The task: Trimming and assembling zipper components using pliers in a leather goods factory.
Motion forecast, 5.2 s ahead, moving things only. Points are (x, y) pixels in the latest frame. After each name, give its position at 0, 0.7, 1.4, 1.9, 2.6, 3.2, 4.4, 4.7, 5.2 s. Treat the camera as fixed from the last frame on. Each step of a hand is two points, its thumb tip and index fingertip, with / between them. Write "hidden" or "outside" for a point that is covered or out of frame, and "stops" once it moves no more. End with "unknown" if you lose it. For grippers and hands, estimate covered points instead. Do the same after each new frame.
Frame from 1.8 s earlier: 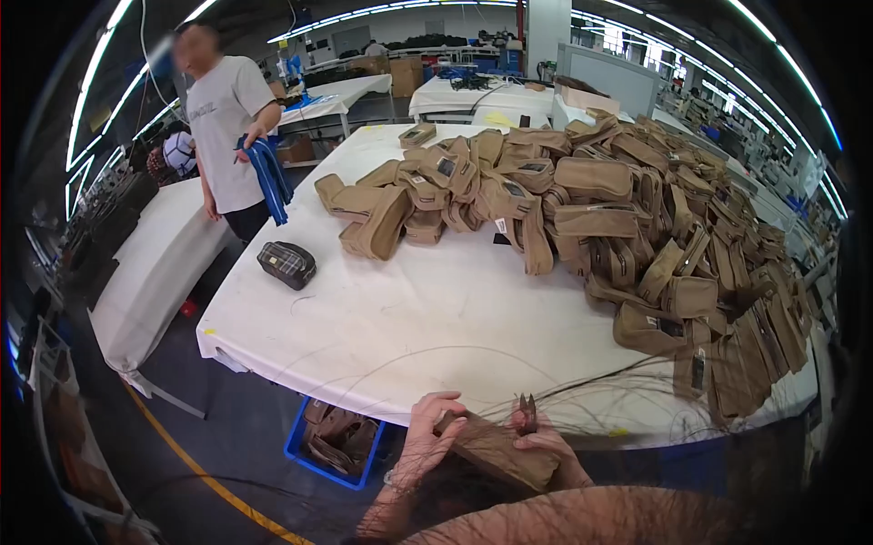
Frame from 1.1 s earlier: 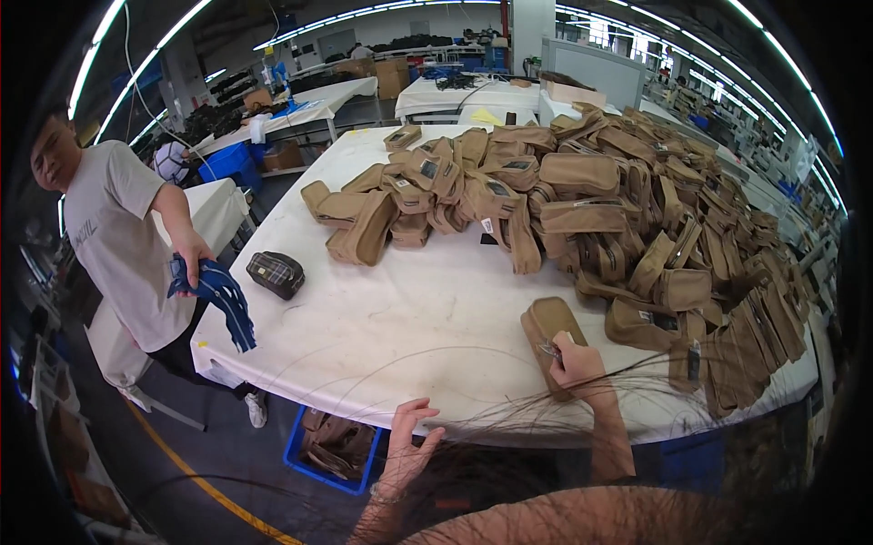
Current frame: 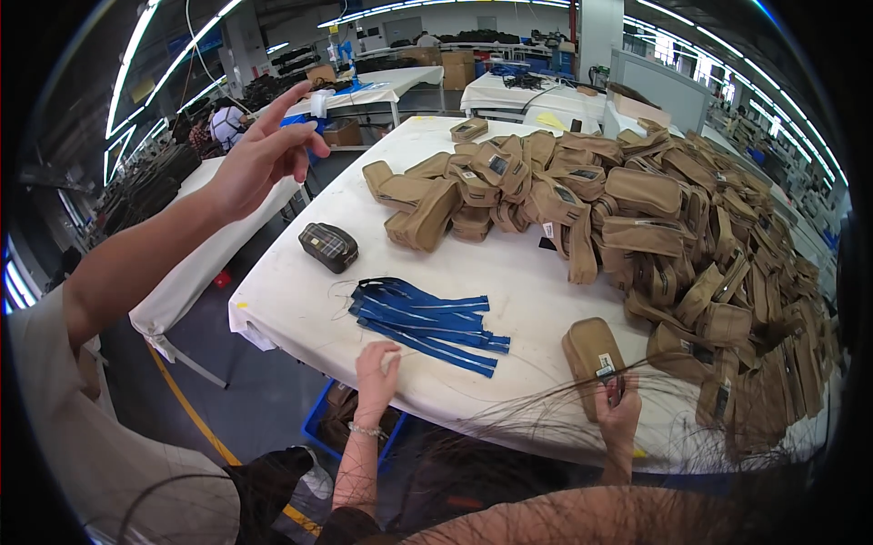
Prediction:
metal thread snips: (614, 390) (588, 403) (574, 412) (545, 403) (542, 401) (544, 400) (549, 410) (523, 418) (541, 433)
blue zipper with end tab: hidden hidden (461, 383) (477, 406) (479, 419) (490, 433) (501, 428) (482, 423) (497, 431)
left hand: (398, 359)/(395, 349) (358, 296)/(355, 292) (468, 397)/(445, 348) (482, 427)/(449, 370) (487, 429)/(465, 382) (486, 436)/(492, 426) (505, 434)/(493, 440) (483, 427)/(487, 424) (603, 432)/(608, 438)
right hand: (601, 386)/(615, 385) (578, 399)/(591, 400) (554, 409)/(571, 412) (511, 413)/(535, 408) (498, 416)/(527, 406) (511, 421)/(533, 408) (519, 417)/(537, 416) (495, 417)/(514, 419) (539, 417)/(547, 401)

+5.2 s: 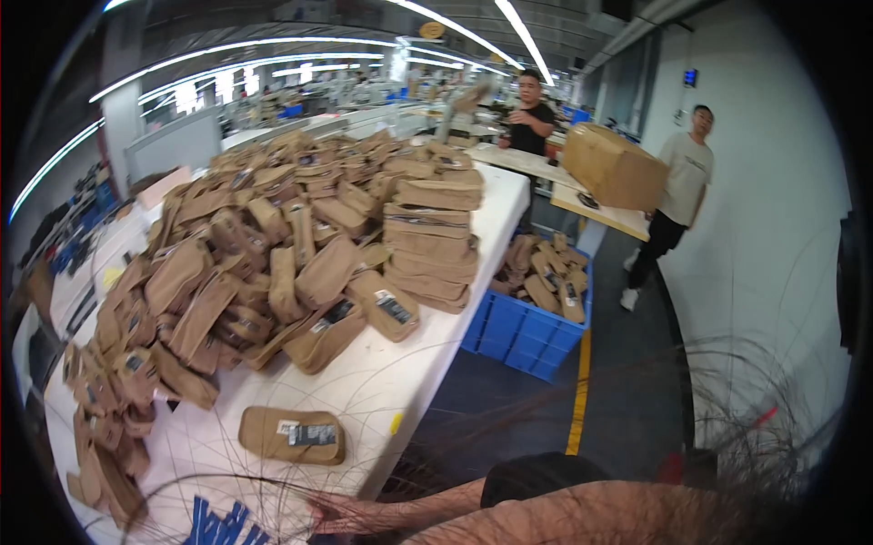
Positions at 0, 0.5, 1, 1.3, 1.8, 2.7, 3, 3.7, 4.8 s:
metal thread snips: (330, 527) (350, 515) (370, 502) (356, 516) (348, 515) (348, 520) (345, 518) (335, 516) (366, 529)
blue zipper with end tab: outside outside (342, 541) (338, 542) (334, 542) outside outside outside outside
left hand: (346, 467)/(357, 461) (425, 427)/(435, 426) outside outside/(358, 543) outside/(314, 536) outside/(319, 539) outside/(325, 536) outside/(329, 538) outside
right hand: (319, 513)/(304, 501) (387, 470)/(371, 464) (373, 511)/(355, 504) (350, 540)/(351, 533) (347, 539)/(351, 535) outside/(351, 541) (350, 543)/(352, 539) (338, 538)/(339, 536) outside/(349, 540)

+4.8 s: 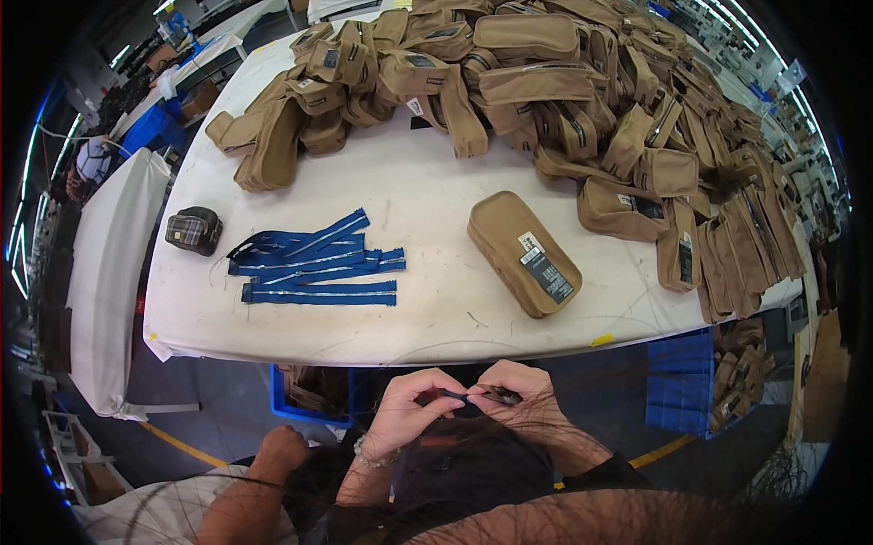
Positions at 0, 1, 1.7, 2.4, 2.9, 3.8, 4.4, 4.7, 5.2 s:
metal thread snips: (502, 395) (477, 394) (493, 397) (492, 383) (494, 379) (485, 412) (481, 399) (472, 405) (466, 406)
blue zipper with end tab: (460, 401) (466, 390) (455, 392) (462, 386) (460, 387) (460, 383) (443, 386) stops
left hand: (459, 404)/(462, 388) (451, 393)/(461, 376) (459, 397)/(459, 373) (460, 398)/(475, 367) (459, 392)/(458, 370) (472, 404)/(468, 361) (434, 409)/(453, 362) (434, 410)/(451, 363) (438, 419)/(434, 368)
right hand: (473, 402)/(477, 386) (491, 400)/(488, 377) (471, 408)/(473, 391) (471, 388)/(471, 383) (470, 383)/(470, 378) (481, 402)/(474, 387) (477, 407)/(472, 369) (473, 411)/(465, 383) (468, 412)/(463, 387)

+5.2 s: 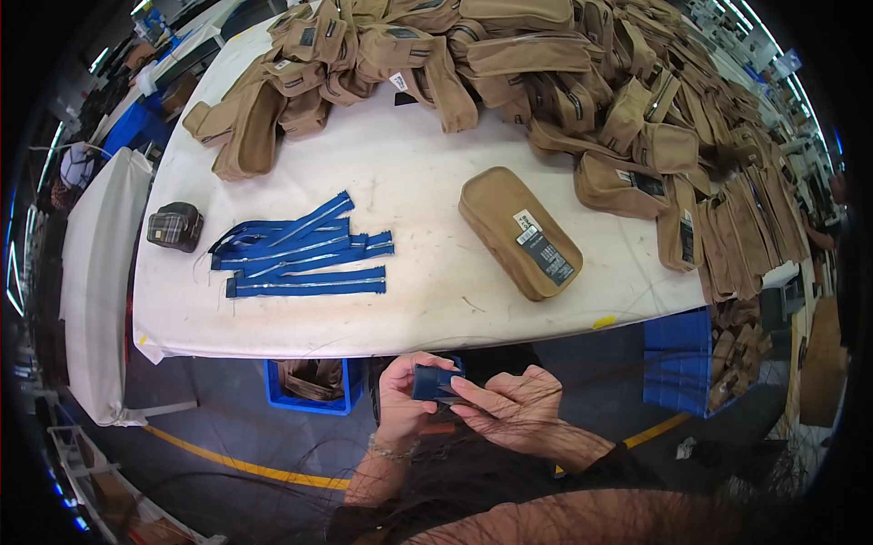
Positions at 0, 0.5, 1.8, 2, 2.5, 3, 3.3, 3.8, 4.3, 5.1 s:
metal thread snips: (464, 399) (455, 397) (454, 393) (451, 394) (450, 396) (449, 394) (446, 393) (443, 398) stops
blue zipper with end tab: (435, 383) (432, 383) (428, 379) (425, 380) (425, 383) (421, 381) (417, 381) (416, 383) (415, 383) (417, 390)
left hand: (435, 415)/(428, 359) (436, 415)/(420, 361) (434, 407)/(413, 361) (433, 407)/(410, 361) (435, 410)/(409, 364) (431, 402)/(400, 363) (429, 405)/(392, 366) (430, 410)/(396, 366) (425, 406)/(394, 366) (429, 417)/(400, 372)
right hand: (466, 405)/(459, 380) (461, 406)/(456, 380) (456, 409)/(459, 380) (456, 406)/(458, 378) (455, 409)/(454, 383) (451, 405)/(452, 377) (449, 404)/(449, 376) (450, 408)/(447, 383) (445, 408)/(442, 386) (444, 412)/(439, 390)

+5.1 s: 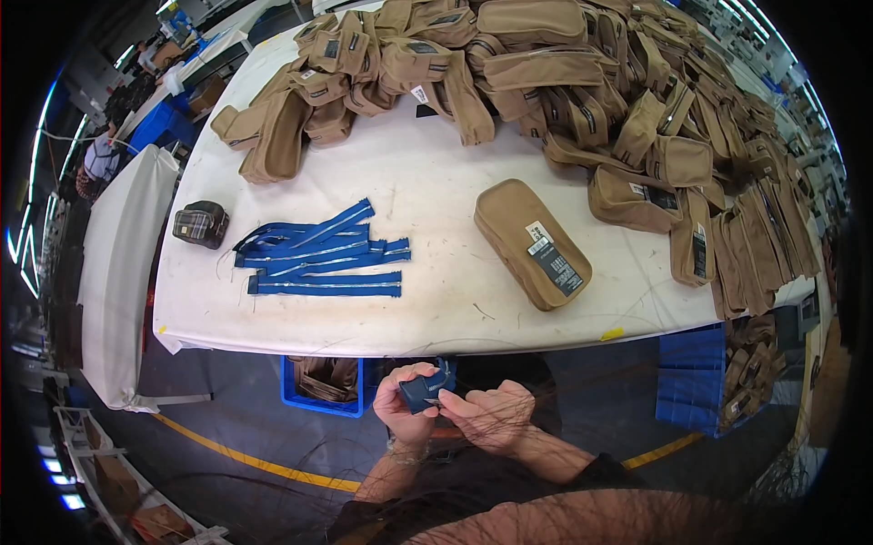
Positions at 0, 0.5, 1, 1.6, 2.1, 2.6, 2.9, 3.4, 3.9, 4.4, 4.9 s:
metal thread snips: (445, 405) (462, 396) (458, 401) (458, 399) (458, 400) (464, 403) (474, 399) (493, 393) (482, 390) stops
blue zipper with end tab: (424, 390) (431, 394) (429, 392) (431, 399) (434, 399) (438, 400) (444, 398) (453, 391) (437, 394) stops
left hand: (433, 417)/(409, 373) (443, 423)/(421, 375) (429, 425)/(422, 369) (430, 433)/(427, 369) (440, 430)/(434, 373) (439, 435)/(444, 380) (445, 423)/(451, 372) (447, 389)/(457, 366) (448, 401)/(422, 356) (446, 403)/(405, 366) (445, 405)/(408, 367)
right hand: (448, 413)/(444, 391) (464, 403)/(464, 381) (465, 410)/(463, 385) (467, 409)/(462, 383) (469, 410)/(463, 385) (472, 412)/(469, 389) (480, 406)/(479, 385) (497, 398)/(497, 376) (491, 398)/(487, 377) stops

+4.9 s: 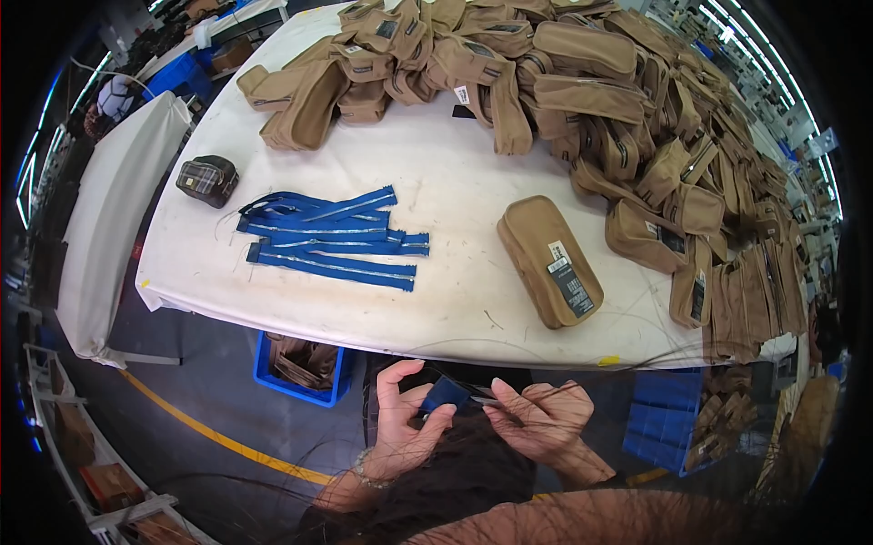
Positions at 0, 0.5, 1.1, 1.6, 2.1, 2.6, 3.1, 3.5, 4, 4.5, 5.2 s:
metal thread snips: (490, 399) (472, 399) (466, 400) (464, 400) (468, 398) (462, 400) (461, 397) (455, 398) (449, 395) (451, 394) (459, 398)
left hand: (449, 407)/(417, 363) (445, 406)/(423, 373) (440, 408)/(417, 378) (440, 408)/(414, 374) (439, 408)/(415, 376) (438, 410)/(439, 395) (444, 406)/(416, 372) (440, 411)/(417, 377) (438, 409)/(415, 374) (441, 411)/(416, 374) (442, 416)/(422, 379)
right hand: (494, 408)/(499, 384) (481, 410)/(483, 384) (477, 410)/(478, 386) (470, 411)/(473, 389) (476, 406)/(479, 385) (474, 409)/(477, 388) (470, 407)/(473, 385) (472, 408)/(467, 389) (468, 406)/(461, 386) (484, 406)/(460, 386) (471, 407)/(470, 388)

